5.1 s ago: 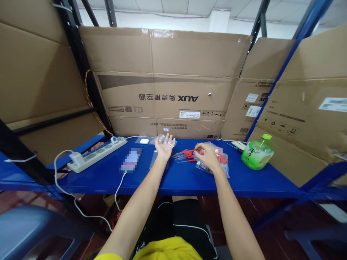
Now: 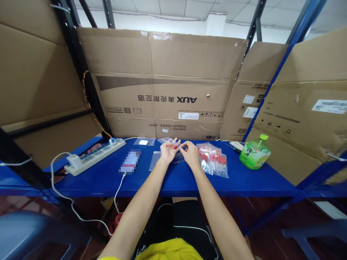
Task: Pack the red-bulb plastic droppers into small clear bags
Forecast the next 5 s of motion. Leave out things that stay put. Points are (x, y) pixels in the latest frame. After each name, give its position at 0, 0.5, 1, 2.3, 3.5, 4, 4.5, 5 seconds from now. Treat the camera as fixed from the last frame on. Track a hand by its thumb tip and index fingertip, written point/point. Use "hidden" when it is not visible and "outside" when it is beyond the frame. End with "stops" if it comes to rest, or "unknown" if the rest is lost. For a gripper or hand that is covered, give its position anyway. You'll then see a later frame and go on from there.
small clear zip bag: (167, 142) (165, 142) (166, 142) (174, 141) (176, 141) (170, 140) (168, 140) (172, 139)
red-bulb plastic dropper: (183, 160) (183, 159) (185, 155) (179, 146) (180, 146) hidden hidden hidden
red-bulb plastic dropper: hidden hidden hidden hidden hidden (184, 160) (189, 151) (178, 146)
left hand: (172, 145)/(170, 139) (169, 144)/(168, 141) (168, 144)/(168, 140) (174, 144)/(181, 136) (176, 145)/(184, 138) (172, 142)/(177, 134) (171, 141)/(172, 132) (177, 145)/(181, 135)
right hand: (182, 148)/(182, 148) (190, 158)/(189, 157) (190, 157)/(190, 157) (182, 149)/(184, 147) (185, 148)/(188, 150) (190, 161)/(190, 160) (194, 156)/(194, 155) (180, 150)/(178, 148)

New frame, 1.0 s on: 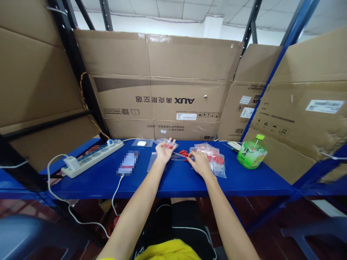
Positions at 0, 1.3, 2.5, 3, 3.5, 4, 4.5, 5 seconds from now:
small clear zip bag: (164, 143) (172, 142) (174, 142) (168, 141) (166, 141) (170, 140) (174, 141) (180, 148)
red-bulb plastic dropper: (183, 156) (176, 147) (178, 147) hidden hidden hidden hidden hidden
red-bulb plastic dropper: hidden hidden hidden (182, 161) (187, 152) (176, 147) (178, 145) hidden
left hand: (167, 145)/(166, 141) (172, 145)/(179, 137) (174, 145)/(182, 139) (170, 143)/(175, 135) (169, 142)/(171, 132) (175, 146)/(179, 135) (178, 147)/(183, 138) (173, 138)/(182, 141)
right hand: (188, 158)/(188, 158) (180, 150)/(182, 148) (183, 148)/(186, 150) (189, 161)/(189, 161) (192, 156)/(192, 155) (178, 151)/(176, 149) (183, 148)/(185, 148) (186, 145)/(185, 147)

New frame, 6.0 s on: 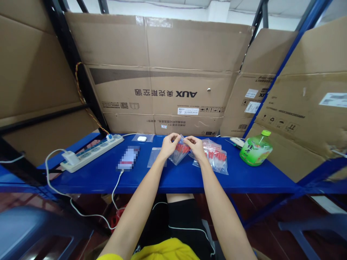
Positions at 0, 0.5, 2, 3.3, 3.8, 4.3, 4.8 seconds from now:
left hand: (181, 136)/(181, 139) (182, 137)/(182, 140) (184, 139)/(182, 141) (182, 140)/(181, 142) (183, 144)/(182, 148) (178, 137)/(177, 142) (177, 135)/(177, 141)
right hand: (184, 140)/(184, 141) (183, 141)/(184, 142) (183, 140)/(183, 142) (183, 141)/(184, 144) (182, 145)/(182, 148) (184, 143)/(186, 148) (185, 142)/(188, 149)

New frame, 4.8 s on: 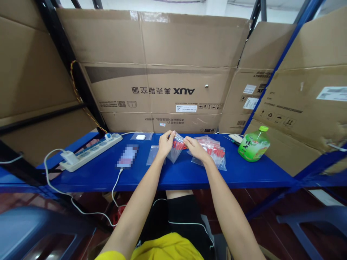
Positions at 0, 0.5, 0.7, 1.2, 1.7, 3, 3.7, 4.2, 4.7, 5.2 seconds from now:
small clear zip bag: (177, 147) (200, 147) stops
small clear zip bag: (152, 155) (161, 155) (166, 154) (168, 141) (166, 136) (169, 141) (154, 139) (149, 138) (156, 138) (155, 139)
red-bulb plastic dropper: hidden (178, 147) (178, 147) hidden hidden hidden (177, 147) (176, 136) stops
red-bulb plastic dropper: hidden hidden hidden hidden hidden hidden hidden (182, 139) (168, 141) (164, 141)
left hand: (175, 132)/(176, 138) (159, 145)/(156, 144) (159, 144)/(159, 146) (167, 133)/(163, 131) (172, 136)/(172, 139) (169, 131)/(176, 135) (156, 133)/(158, 136) (146, 135)/(151, 134) (163, 136)/(162, 134) (162, 137)/(161, 135)
right hand: (183, 140)/(187, 146) (211, 138)/(215, 140) (197, 133)/(198, 133) (173, 136)/(172, 137) (173, 139)/(172, 141) (177, 143)/(175, 139) (183, 145)/(181, 144) (180, 136)/(180, 137) (170, 141)/(170, 141) (170, 141)/(168, 140)

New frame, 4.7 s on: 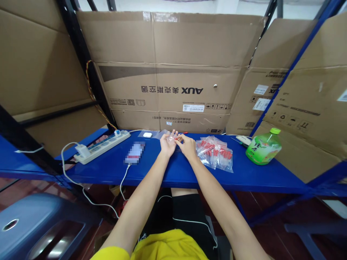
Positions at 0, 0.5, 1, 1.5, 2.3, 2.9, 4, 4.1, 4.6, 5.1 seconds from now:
red-bulb plastic dropper: (183, 133) (183, 133) (180, 133) (180, 132) (178, 140) (173, 139) (172, 140) (172, 140) hidden hidden
left hand: (170, 134)/(169, 132) (169, 135)/(168, 133) (164, 134)/(163, 133) (162, 134)/(161, 133) (162, 133)/(162, 132) (167, 134)/(166, 132) (172, 136)/(172, 132) (171, 135)/(172, 132) (167, 136)/(165, 133) (164, 135)/(163, 134)
right hand: (176, 139)/(176, 139) (177, 139)/(175, 138) (186, 135)/(182, 131) (185, 135)/(183, 137) (177, 141)/(175, 139) (175, 140)/(174, 138) (176, 141)/(174, 144) (176, 141)/(173, 143) (190, 144)/(187, 143) (187, 146)/(185, 145)

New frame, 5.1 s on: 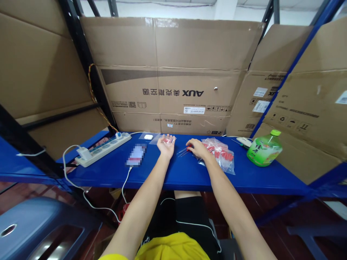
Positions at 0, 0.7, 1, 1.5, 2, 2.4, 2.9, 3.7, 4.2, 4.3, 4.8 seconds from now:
small clear zip bag: (161, 140) (163, 139) (167, 139) (164, 140) (160, 140) (162, 139) (169, 138) (163, 141) (162, 140) (164, 139) (167, 140)
red-bulb plastic dropper: (184, 150) (179, 143) (174, 142) hidden hidden hidden hidden hidden hidden hidden hidden
red-bulb plastic dropper: hidden hidden hidden (184, 151) (183, 145) (179, 142) (175, 142) hidden hidden hidden hidden
red-bulb plastic dropper: (185, 153) (185, 153) (185, 153) (185, 153) (185, 153) (185, 153) (184, 153) (184, 154) (182, 143) (179, 144) (176, 142)
left hand: (166, 138)/(164, 136) (168, 138)/(167, 136) (175, 140)/(173, 136) (171, 139)/(169, 136) (163, 137)/(163, 135) (167, 137)/(166, 135) (177, 141)/(177, 136) (168, 138)/(168, 136) (167, 137)/(166, 135) (169, 138)/(168, 136) (173, 140)/(171, 137)
right hand: (188, 148)/(186, 147) (180, 144)/(177, 143) (179, 143)/(177, 142) (189, 144)/(187, 143) (186, 145)/(186, 145) (181, 143)/(180, 143) (178, 143)/(177, 144) (187, 152)/(186, 153) (181, 143)/(180, 143) stops

